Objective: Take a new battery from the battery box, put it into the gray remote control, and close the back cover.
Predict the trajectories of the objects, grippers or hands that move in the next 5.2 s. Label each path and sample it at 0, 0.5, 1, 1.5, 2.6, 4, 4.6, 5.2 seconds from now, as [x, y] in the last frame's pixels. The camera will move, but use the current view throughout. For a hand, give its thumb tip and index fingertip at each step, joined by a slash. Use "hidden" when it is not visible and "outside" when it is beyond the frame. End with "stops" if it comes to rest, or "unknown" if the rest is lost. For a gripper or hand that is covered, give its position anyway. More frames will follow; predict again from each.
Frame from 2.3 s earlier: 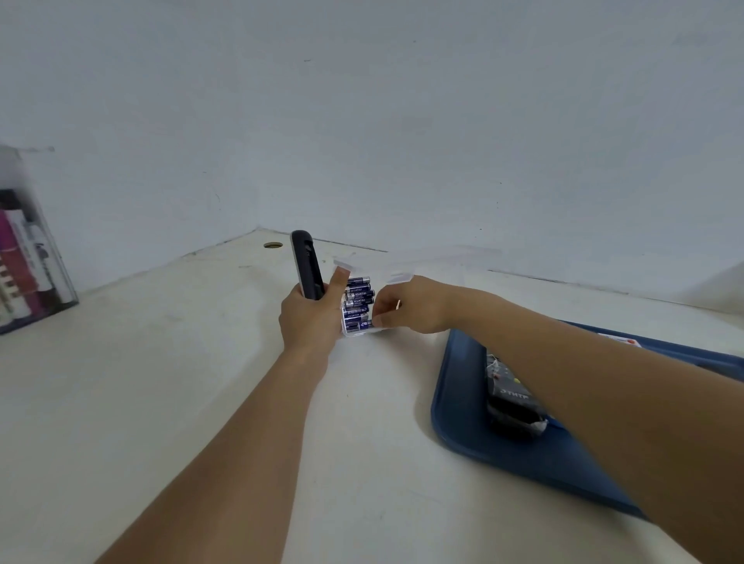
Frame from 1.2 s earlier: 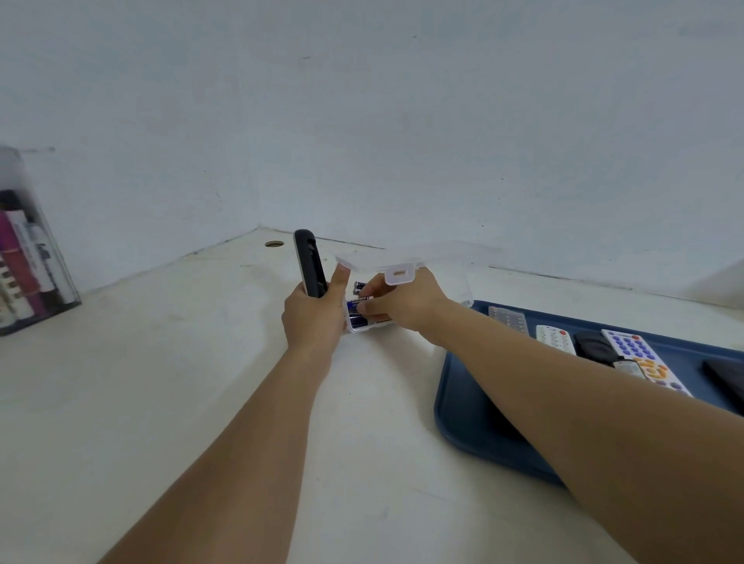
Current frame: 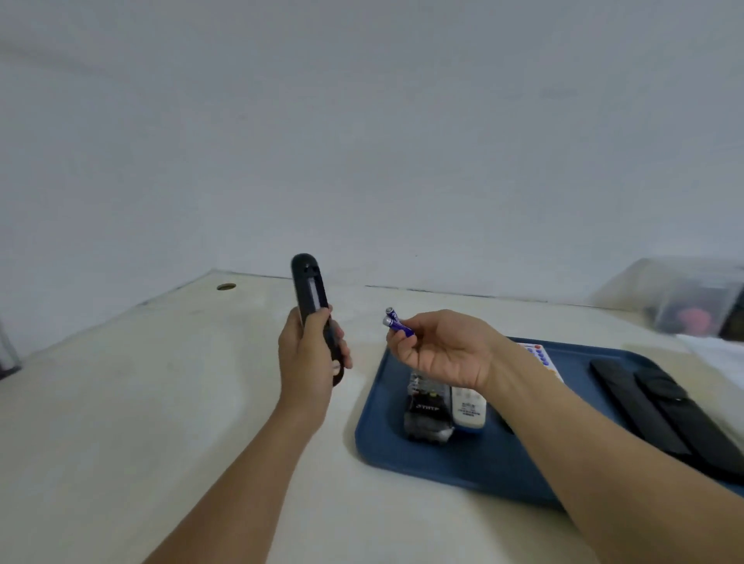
slim rounded black remote: [317, 316] [521, 324] [520, 322] [509, 317] [544, 345] [547, 347] [524, 329] [541, 327]
purple AAA battery: [402, 328] [559, 328] [568, 326] [557, 354] [562, 313] [555, 314] [526, 291] [547, 309]
purple AAA battery: [393, 316] [545, 319] [539, 320] [533, 320] hidden hidden [560, 303] [556, 315]
left hand: [325, 310]/[331, 313] [515, 306]/[551, 326] [555, 320]/[542, 316] [547, 323]/[530, 309] [561, 318]/[567, 324] [556, 320]/[566, 337] [527, 296]/[538, 318] [570, 343]/[560, 316]
right hand: [396, 329]/[385, 325] [559, 312]/[557, 319] [565, 313]/[567, 315] [549, 341]/[553, 340] [569, 307]/[568, 307] [576, 289]/[564, 325] [567, 302]/[562, 296] [553, 307]/[565, 335]

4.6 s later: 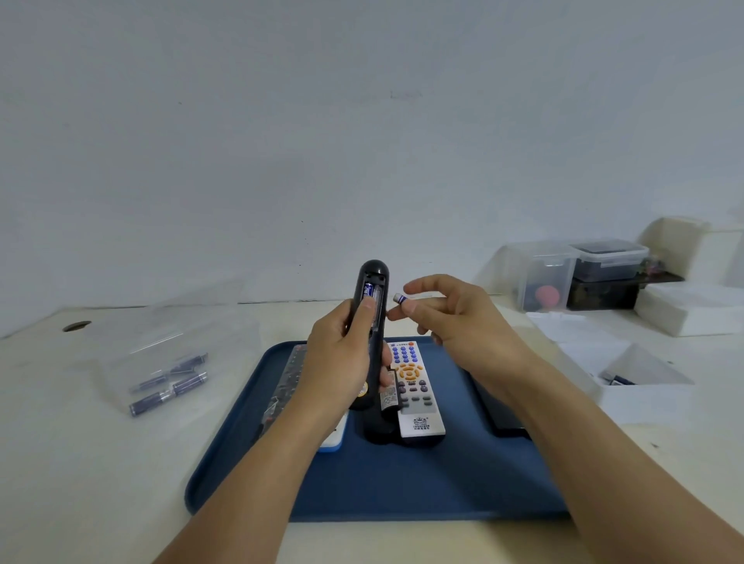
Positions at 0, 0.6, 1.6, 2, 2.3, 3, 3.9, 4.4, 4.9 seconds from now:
slim rounded black remote: [371, 331] [383, 327] [352, 328] [348, 332] [351, 332] [382, 341] [382, 333] [390, 335] [403, 349]
narrow battery cover with white label: [389, 392] [389, 392] [389, 392] [386, 390] [395, 336] [405, 295] [402, 305] [404, 304] [417, 314]
purple AAA battery: [369, 292] [387, 309] [349, 297] [342, 302] [346, 302] [382, 308] [384, 309] hidden hidden
purple AAA battery: [401, 300] [396, 313] [359, 297] [350, 301] [355, 300] [389, 306] hidden hidden hidden
left hand: [369, 298]/[385, 318] [411, 340]/[400, 314] [361, 309]/[367, 313] [353, 313]/[359, 323] [355, 313]/[361, 321] [372, 302]/[412, 337] [424, 317]/[406, 317] [412, 319]/[413, 318] [419, 330]/[425, 325]
right hand: [406, 298]/[403, 293] [392, 305]/[406, 332] [393, 343]/[388, 358] [381, 409]/[373, 365] [382, 350]/[394, 309] [388, 316]/[415, 261] [397, 294]/[393, 319] [401, 295]/[406, 328] [410, 294]/[407, 299]

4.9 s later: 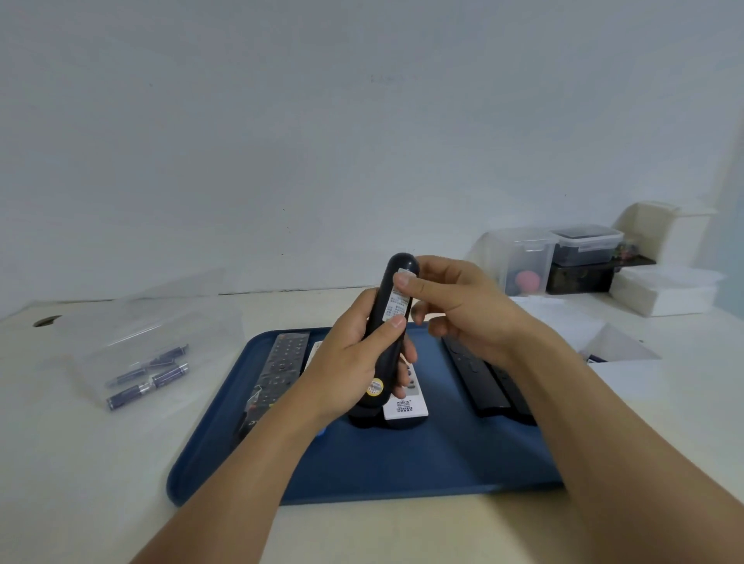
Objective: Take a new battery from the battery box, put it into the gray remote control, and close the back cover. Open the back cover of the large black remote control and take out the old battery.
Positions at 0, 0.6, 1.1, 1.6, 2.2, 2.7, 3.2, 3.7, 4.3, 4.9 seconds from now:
slim rounded black remote: [386, 334] [373, 374] [369, 379] [374, 383] [364, 395] stops
large black remote with white face: [407, 390] [407, 390] [398, 375] [405, 347] [403, 323] [387, 364] [389, 362] [387, 368] [382, 361] [378, 364]
dark gray battery cover: hidden hidden hidden hidden [449, 286] [400, 296] [411, 294] [449, 344] [452, 360] [452, 360]
left hand: [401, 315]/[407, 310] [391, 358]/[391, 344] [375, 361]/[380, 332] [362, 362]/[371, 352] [357, 274]/[404, 318] [409, 332]/[411, 326] [408, 318]/[410, 333] [403, 314]/[410, 333] [404, 312]/[412, 313] [402, 309]/[410, 324]
right hand: [392, 278]/[389, 284] [436, 361]/[432, 335] [386, 378]/[414, 359] [404, 351]/[416, 346] [425, 266]/[453, 285] [378, 314]/[386, 288] [396, 288]/[400, 281] [443, 331]/[454, 332] [405, 293]/[410, 278] [403, 283]/[396, 279]

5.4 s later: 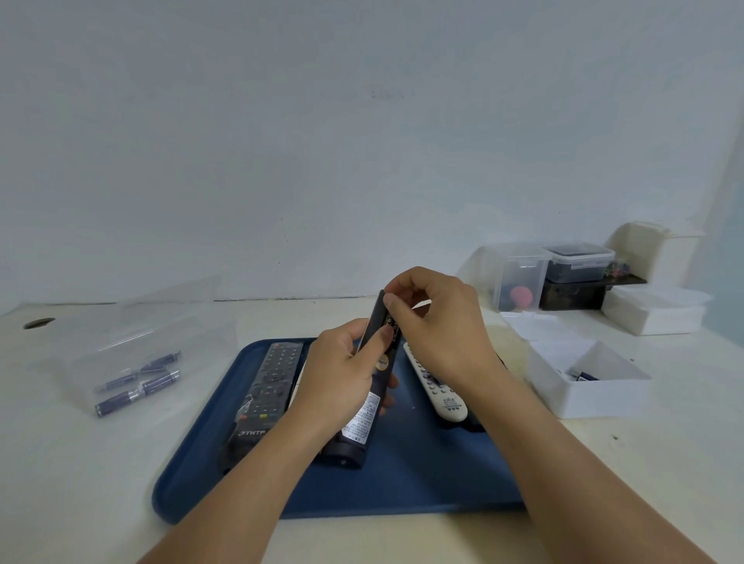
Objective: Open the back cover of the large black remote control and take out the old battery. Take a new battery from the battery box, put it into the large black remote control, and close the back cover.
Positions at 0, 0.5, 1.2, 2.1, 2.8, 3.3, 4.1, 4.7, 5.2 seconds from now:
large black remote with white face: [371, 378] [373, 378] [368, 369] [354, 306] [349, 317] [346, 316] [362, 324] [370, 323] [167, 263]
blue and orange battery: hidden [390, 317] [440, 297] hidden hidden hidden hidden hidden hidden
blue and orange battery: hidden hidden [383, 310] [346, 345] [349, 358] [354, 356] hidden hidden hidden
left hand: [394, 324]/[396, 346] [394, 322]/[397, 343] [381, 311]/[392, 332] [348, 293]/[357, 267] [341, 303]/[346, 270] [336, 303]/[342, 272] [354, 312]/[362, 285] [362, 309]/[369, 284] [195, 285]/[190, 271]
right hand: [395, 297]/[386, 297] [394, 299]/[390, 291] [434, 297]/[433, 272] [341, 354]/[369, 360] [356, 341]/[355, 329] [350, 338]/[355, 326] [500, 292]/[484, 276] [488, 274]/[480, 282] [277, 352]/[254, 348]

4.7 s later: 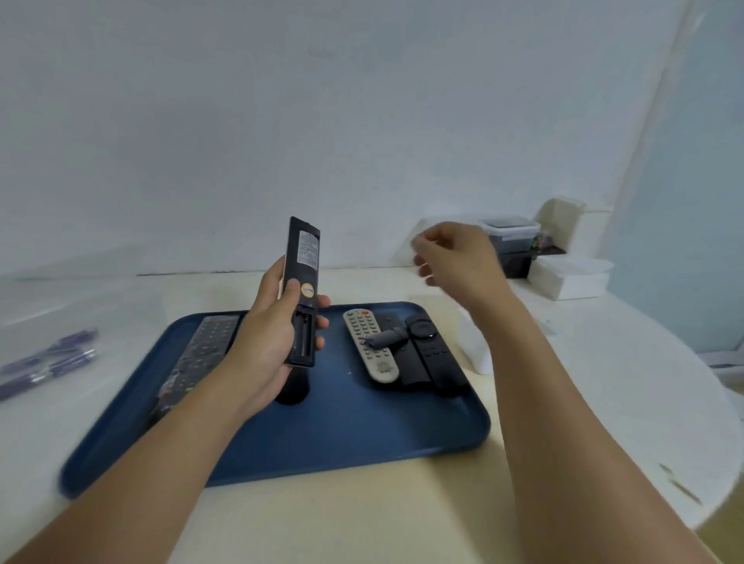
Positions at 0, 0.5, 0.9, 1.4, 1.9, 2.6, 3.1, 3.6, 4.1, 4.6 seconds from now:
large black remote with white face: [302, 292] [59, 227] outside outside outside outside outside outside outside outside
clear plastic battery box: [60, 329] [45, 334] [34, 338] [55, 332] [86, 324] [92, 325] [94, 325] stops
left hand: [293, 277]/[302, 253] [98, 253]/[90, 236] outside outside outside outside outside outside outside outside
right hand: [418, 241]/[411, 250] [199, 323]/[172, 320] [92, 320]/[78, 311] [101, 325]/[96, 325] [121, 339]/[122, 335] [116, 330]/[126, 338] [110, 342]/[109, 333] [91, 342]/[99, 347] [57, 363]/[102, 351] [92, 347]/[126, 347]

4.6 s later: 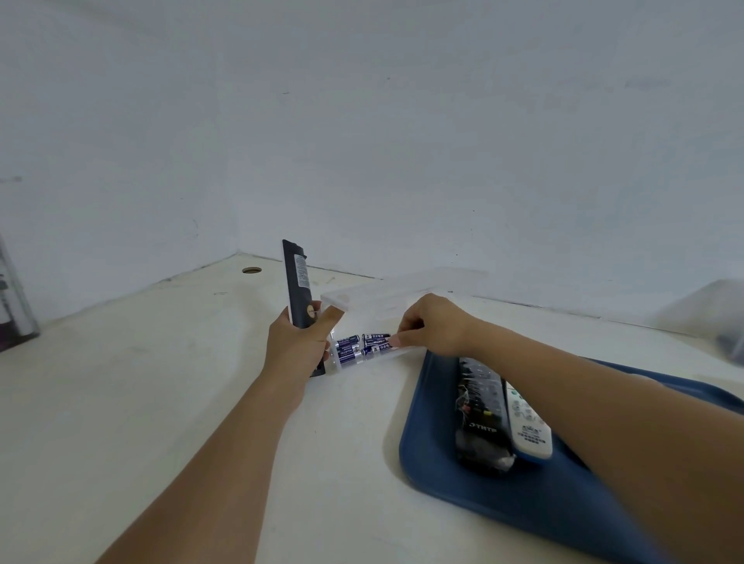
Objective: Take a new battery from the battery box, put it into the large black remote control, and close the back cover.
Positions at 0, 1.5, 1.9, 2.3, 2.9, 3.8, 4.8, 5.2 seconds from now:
large black remote with white face: [301, 306] [456, 278] [548, 307] [570, 332] [570, 331] [579, 329] [533, 324] [523, 314]
clear plastic battery box: [384, 321] [351, 321] stops
purple AAA battery: hidden [570, 350] [660, 353] [667, 335] [718, 314] [634, 330] [582, 342] [561, 347]
purple AAA battery: hidden [537, 311] [602, 340] [622, 360] [613, 350] [616, 354] hidden hidden
left hand: [340, 302]/[324, 309] [510, 286]/[491, 282] [606, 316]/[588, 305] [629, 337]/[616, 320] [619, 341]/[613, 330] [576, 288]/[628, 325] [516, 292]/[575, 323] [510, 286]/[566, 310]
right hand: [387, 340]/[405, 346] [550, 315]/[539, 336] [643, 323]/[629, 337] [659, 332]/[617, 309] outside/[697, 304] [640, 319]/[633, 314] [564, 354]/[542, 339] [581, 343]/[561, 301]

